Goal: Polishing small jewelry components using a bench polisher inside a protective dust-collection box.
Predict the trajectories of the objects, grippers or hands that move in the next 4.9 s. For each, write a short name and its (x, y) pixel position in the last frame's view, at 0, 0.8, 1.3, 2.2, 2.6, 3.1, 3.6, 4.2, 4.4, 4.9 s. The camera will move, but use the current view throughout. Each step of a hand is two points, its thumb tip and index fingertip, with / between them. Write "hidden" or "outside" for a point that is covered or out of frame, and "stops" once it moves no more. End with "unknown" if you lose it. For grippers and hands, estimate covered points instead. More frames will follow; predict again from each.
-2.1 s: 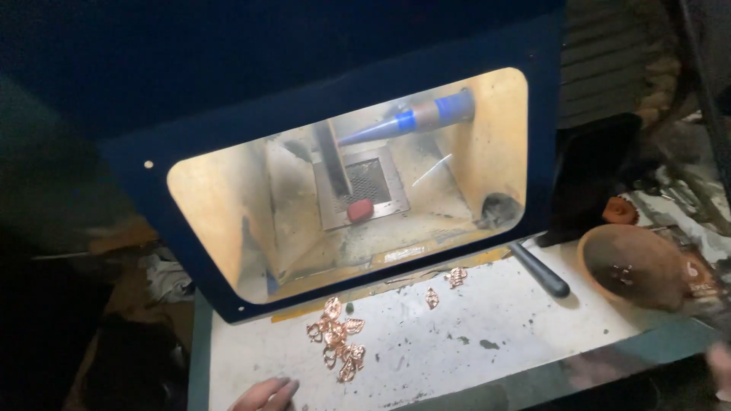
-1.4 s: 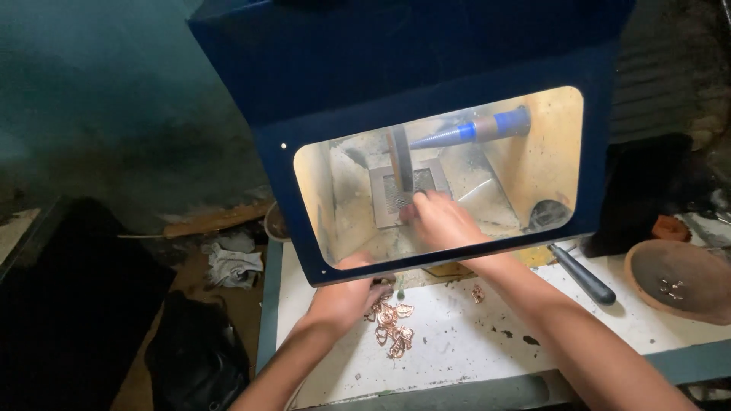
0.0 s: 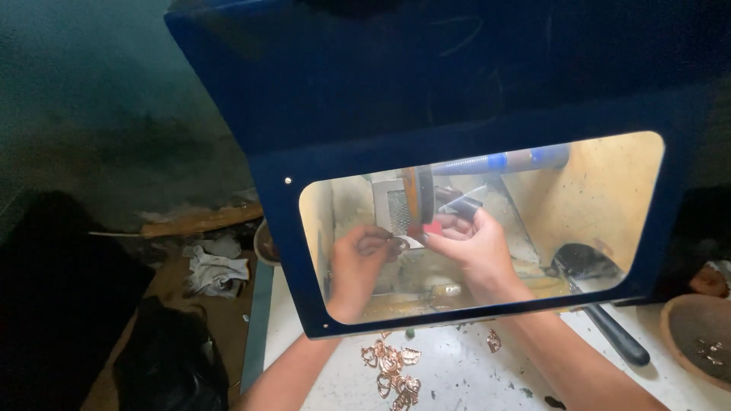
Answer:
red polishing compound block: (432, 228) (433, 231) (450, 238) hidden hidden hidden hidden hidden hidden hidden
left hand: (395, 243)/(392, 231) (395, 244)/(389, 234) (388, 241)/(385, 232) (386, 239)/(385, 229) (388, 238)/(386, 228) (388, 238)/(386, 226) (388, 239)/(387, 228) (399, 246)/(395, 234) (406, 252)/(402, 240) (406, 255)/(403, 241)
right hand: (417, 244)/(441, 209) (425, 241)/(444, 215) (428, 291)/(427, 277) (422, 232)/(440, 210) (414, 225)/(434, 209) (421, 224)/(441, 208) (427, 220)/(451, 205) (415, 266)/(427, 248) (406, 263)/(409, 254) (416, 254)/(414, 265)

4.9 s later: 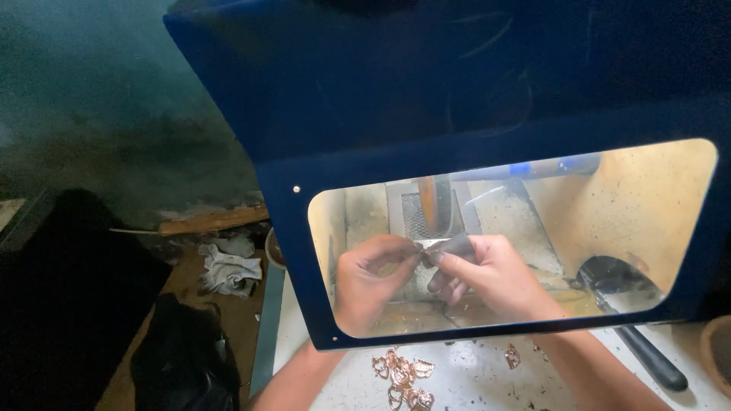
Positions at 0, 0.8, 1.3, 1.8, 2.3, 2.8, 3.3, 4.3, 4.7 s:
small rose-gold jewelry piece: (427, 256) (434, 255) (430, 243) (434, 238) (432, 238) (427, 234) (432, 248) (430, 239) (423, 234)
left hand: (422, 261)/(418, 247) (424, 258)/(422, 255) (426, 245)/(417, 237) (429, 235)/(406, 239) (428, 235)/(403, 239) (422, 230)/(399, 233) (429, 258)/(402, 229) (432, 236)/(405, 212) (422, 240)/(398, 211)
right hand: (433, 260)/(430, 271) (433, 260)/(430, 249) (433, 246)/(453, 216) (435, 240)/(457, 203) (435, 238)/(461, 200) (429, 237)/(458, 199) (430, 252)/(468, 208) (435, 236)/(464, 200) (423, 238)/(458, 202)

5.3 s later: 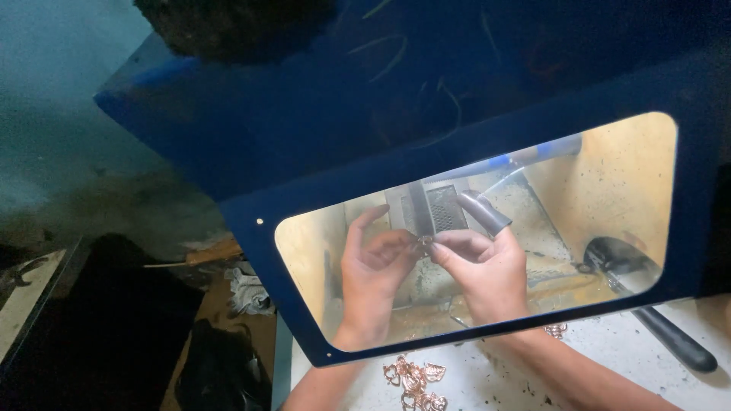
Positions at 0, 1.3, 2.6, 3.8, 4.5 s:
small rose-gold jewelry piece: (425, 242) (420, 248) (419, 246) (411, 237) (420, 240)
left hand: (422, 248)/(388, 211) (417, 259)/(372, 205) (419, 258)/(377, 207) stops

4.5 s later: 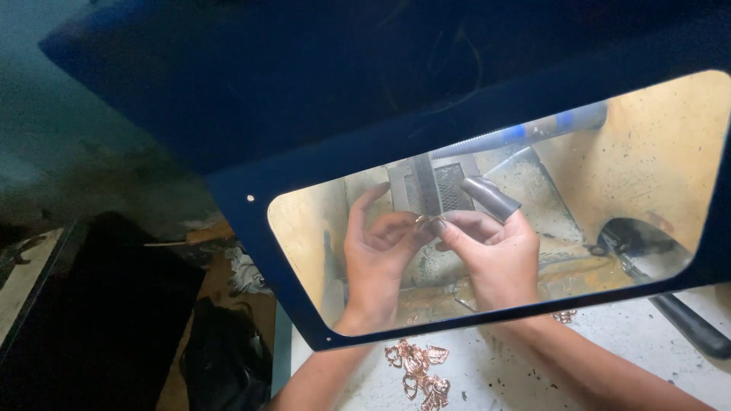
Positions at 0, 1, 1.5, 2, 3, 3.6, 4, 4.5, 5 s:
small rose-gold jewelry piece: (425, 219) (415, 215) (422, 231) (421, 217) (422, 230) (414, 231) (426, 240) (418, 236) (421, 242)
left hand: (429, 229)/(383, 186) (419, 223)/(380, 191) (423, 236)/(386, 204) (424, 224)/(398, 202) (420, 240)/(399, 206) (413, 240)/(402, 221) (431, 254)/(419, 237) (413, 242)/(412, 228) (416, 243)/(419, 233)
right hand: (432, 225)/(465, 180) (424, 216)/(453, 186) (429, 238)/(456, 184) (431, 219)/(460, 180) (422, 241)/(420, 229) (422, 237)/(421, 233) (424, 230)/(418, 233) (424, 234)/(411, 241) (424, 246)/(417, 249)

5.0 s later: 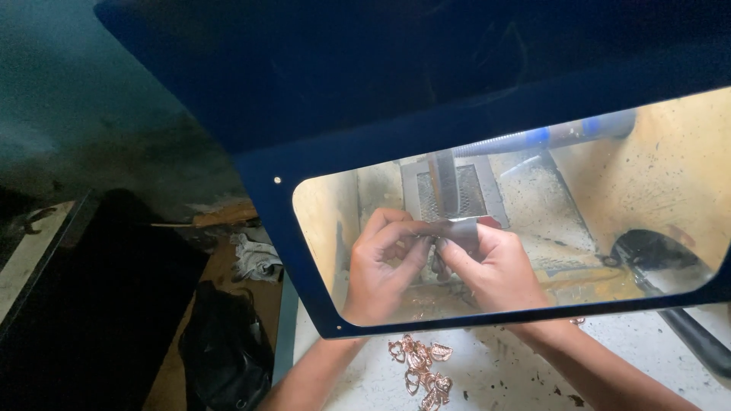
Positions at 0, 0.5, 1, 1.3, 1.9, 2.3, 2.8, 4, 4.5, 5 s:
small rose-gold jewelry piece: (434, 239) (437, 222) (441, 218) (442, 220) (436, 220) (437, 221) (439, 220) (433, 245) (429, 249) (434, 240)
left hand: (429, 239)/(433, 229) (432, 220)/(423, 203) (433, 219)/(424, 207) (440, 219)/(430, 210) (432, 215)/(421, 206) (432, 215)/(421, 206) (435, 216)/(426, 209) (430, 247)/(433, 235) (425, 248)/(421, 250) (434, 243)/(424, 216)
right hand: (436, 243)/(428, 246) (435, 212)/(432, 237) (438, 221)/(435, 240) (434, 219)/(435, 245) (432, 214)/(429, 226) (436, 216)/(432, 230) (437, 213)/(433, 237) (433, 254)/(425, 258) (433, 258)/(447, 262) (439, 242)/(427, 263)

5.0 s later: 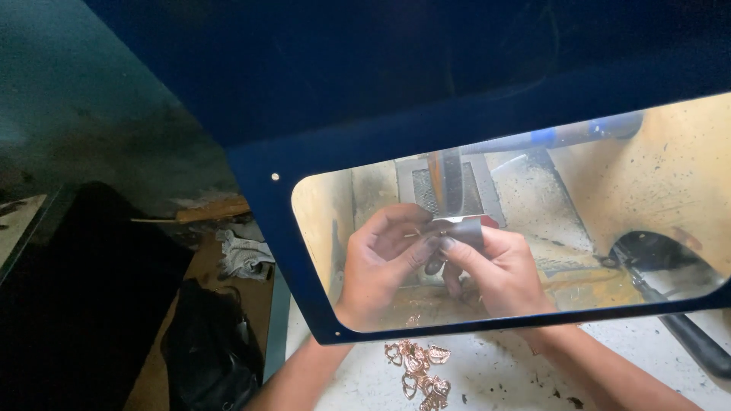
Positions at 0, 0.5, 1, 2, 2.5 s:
small rose-gold jewelry piece: (439, 239) (447, 232) (439, 229) (448, 230) (441, 222)
left hand: (439, 242)/(427, 213) (436, 224)/(414, 193) (430, 220)/(402, 195) (442, 219)/(415, 198) (437, 212)/(409, 194)
right hand: (443, 240)/(430, 262) (441, 213)/(443, 242) (438, 212)/(438, 240) (443, 211)/(445, 244) (436, 205)/(442, 239)

